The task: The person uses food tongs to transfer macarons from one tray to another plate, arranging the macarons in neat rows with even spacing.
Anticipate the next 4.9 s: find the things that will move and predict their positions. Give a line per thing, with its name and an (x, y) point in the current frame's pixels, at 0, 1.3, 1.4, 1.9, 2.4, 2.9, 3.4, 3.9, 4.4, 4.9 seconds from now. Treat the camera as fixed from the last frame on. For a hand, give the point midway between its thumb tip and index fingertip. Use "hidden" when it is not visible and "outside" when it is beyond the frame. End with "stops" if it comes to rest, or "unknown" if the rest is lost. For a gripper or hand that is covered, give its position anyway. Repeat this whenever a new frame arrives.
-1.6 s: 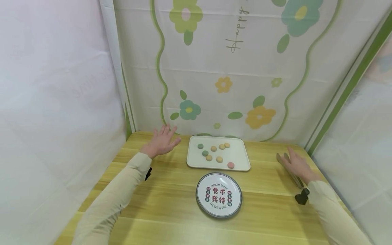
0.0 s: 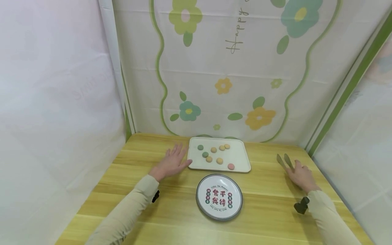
metal food tongs: (288, 167) (288, 166) (289, 166) (288, 166) (289, 166) (289, 167) (288, 164) (281, 160) (273, 156) (266, 153)
left hand: (189, 154) (200, 178) (200, 180) (203, 187) unknown
right hand: (295, 166) (292, 170) (293, 171) (292, 172) (292, 173) (292, 173) (293, 171) (285, 167) (277, 161) (269, 160)

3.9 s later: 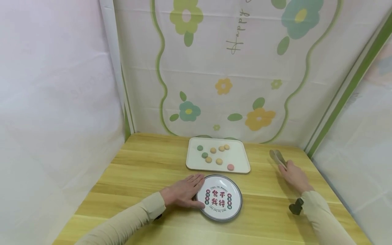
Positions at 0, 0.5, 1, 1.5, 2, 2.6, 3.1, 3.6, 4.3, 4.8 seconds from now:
metal food tongs: (281, 161) (273, 156) (265, 154) (258, 152) (251, 150) (244, 150) (240, 149) (237, 149) (234, 149) (233, 150)
right hand: (284, 168) (277, 162) (269, 160) (262, 158) (256, 158) (250, 156) (246, 157) (242, 156) (238, 155) (237, 156)

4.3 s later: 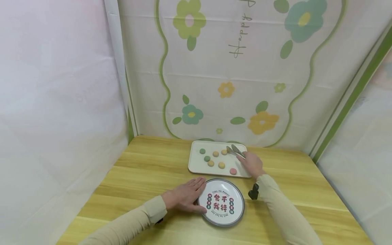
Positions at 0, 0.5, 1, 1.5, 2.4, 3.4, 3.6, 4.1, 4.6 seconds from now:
metal food tongs: (237, 152) (235, 153) (235, 153) (236, 153) (236, 154) (240, 156) (241, 156) (241, 157) (236, 161)
right hand: (240, 158) (240, 160) (239, 159) (240, 161) (240, 160) (244, 161) (245, 161) (244, 163) (242, 166)

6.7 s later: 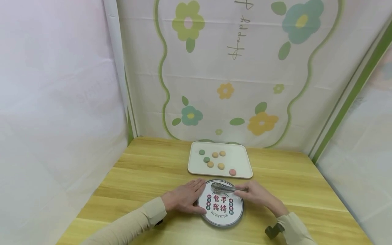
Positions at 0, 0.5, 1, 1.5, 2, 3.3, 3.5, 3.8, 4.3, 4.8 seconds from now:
metal food tongs: (228, 189) (229, 183) (229, 179) (230, 177) (234, 175) (241, 172) stops
right hand: (234, 193) (235, 188) (235, 186) (236, 183) (240, 180) (247, 178) (248, 178) stops

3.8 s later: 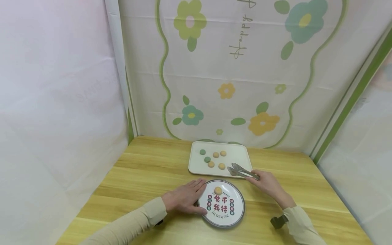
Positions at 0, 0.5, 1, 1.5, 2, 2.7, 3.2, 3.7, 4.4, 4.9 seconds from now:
metal food tongs: (243, 173) (243, 173) (242, 173) (242, 172) (243, 171) (242, 171) (239, 175) (239, 180) (239, 186) (239, 190)
pink macaron: (234, 172) (234, 172) (234, 172) (234, 172) (235, 169) (234, 169) (230, 171) (228, 176) (228, 184) (227, 188)
right hand: (249, 179) (249, 180) (249, 181) (250, 181) (251, 181) (248, 181) (246, 182) (246, 187) (246, 193) (246, 197)

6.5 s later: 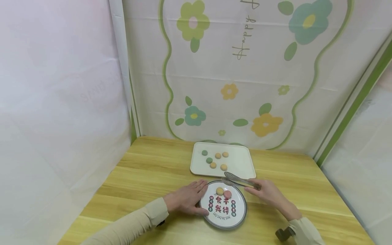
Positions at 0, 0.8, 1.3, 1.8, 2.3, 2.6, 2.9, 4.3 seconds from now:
metal food tongs: (240, 181) (238, 177) (237, 172) (236, 171) stops
right hand: (247, 188) (244, 184) (242, 181) (240, 176) (239, 176) stops

